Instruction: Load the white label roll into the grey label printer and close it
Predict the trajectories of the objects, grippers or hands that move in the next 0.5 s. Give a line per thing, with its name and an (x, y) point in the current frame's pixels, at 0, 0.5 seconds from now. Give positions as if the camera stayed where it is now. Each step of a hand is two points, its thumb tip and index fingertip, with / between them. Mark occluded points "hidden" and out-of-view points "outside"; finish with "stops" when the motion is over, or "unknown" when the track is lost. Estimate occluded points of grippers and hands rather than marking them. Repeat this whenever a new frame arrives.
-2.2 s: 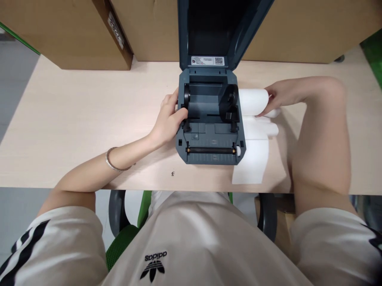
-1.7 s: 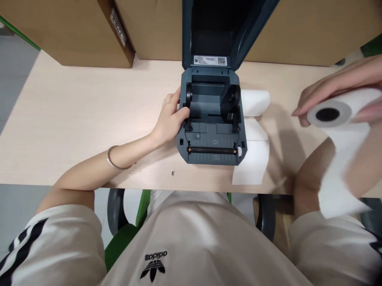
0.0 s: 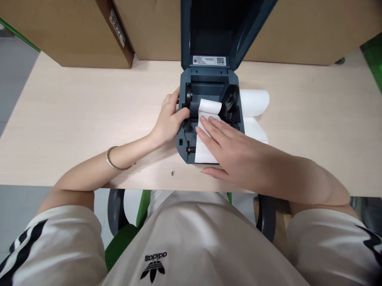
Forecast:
right hand: (196, 165)/(191, 129) (205, 162)/(193, 131)

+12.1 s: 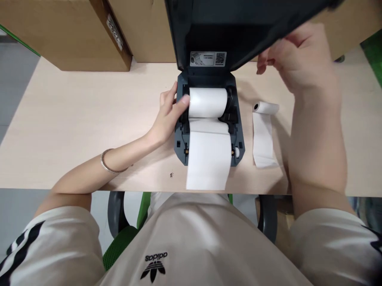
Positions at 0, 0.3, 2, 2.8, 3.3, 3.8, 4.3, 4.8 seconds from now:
large white label roll: (208, 102) (208, 102) hidden (250, 99) stops
small white paper roll: (266, 108) (266, 108) (266, 108) (267, 112) (267, 114) (284, 97) (203, 104) (203, 108)
grey label printer's hinged lid: (233, 28) (215, 30) (214, 33) stops
left hand: (184, 96)/(184, 81) (183, 116)/(182, 85) (185, 108)/(184, 84) stops
right hand: (261, 41)/(244, 46) (238, 53)/(244, 14) unknown

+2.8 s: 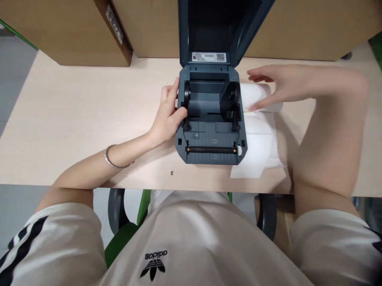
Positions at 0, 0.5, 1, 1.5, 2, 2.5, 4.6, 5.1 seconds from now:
small white paper roll: (270, 111) (270, 112) (291, 95) (205, 101) (205, 106) (204, 107) hidden (208, 107)
grey label printer's hinged lid: (218, 27) (218, 27) (218, 27) (218, 27) (218, 27) (218, 27) (218, 103) (244, 26)
right hand: (248, 110)/(246, 79) (262, 110)/(265, 105) (242, 101)/(242, 93) (200, 108)/(195, 99) (200, 109)/(191, 100) (214, 151)/(204, 133) (229, 110)/(201, 85) (260, 64)/(255, 45)

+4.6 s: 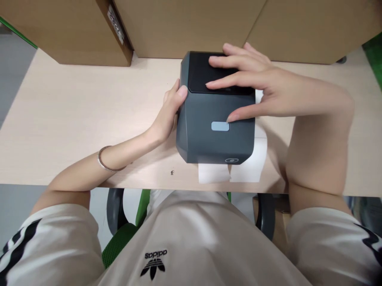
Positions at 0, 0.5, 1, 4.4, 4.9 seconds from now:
large white label roll: (259, 97) (259, 97) (259, 97) hidden (217, 80)
grey label printer's hinged lid: (218, 103) (244, 28) (219, 31) stops
right hand: (229, 110)/(202, 86) (260, 65)/(255, 47) (251, 48)/(252, 67) unknown

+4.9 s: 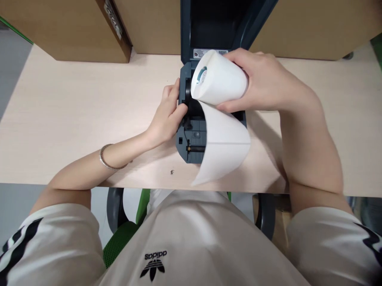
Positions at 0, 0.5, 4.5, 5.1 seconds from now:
large white label roll: (219, 78) (209, 97) stops
grey label printer's hinged lid: (220, 24) (220, 24) (255, 22) (220, 22)
left hand: (186, 103)/(187, 83) (186, 101)/(188, 83) (183, 90)/(186, 82) (186, 104)/(186, 80)
right hand: (215, 105)/(209, 69) (202, 108)/(199, 85) (268, 42)/(253, 32) (219, 81)/(218, 65)

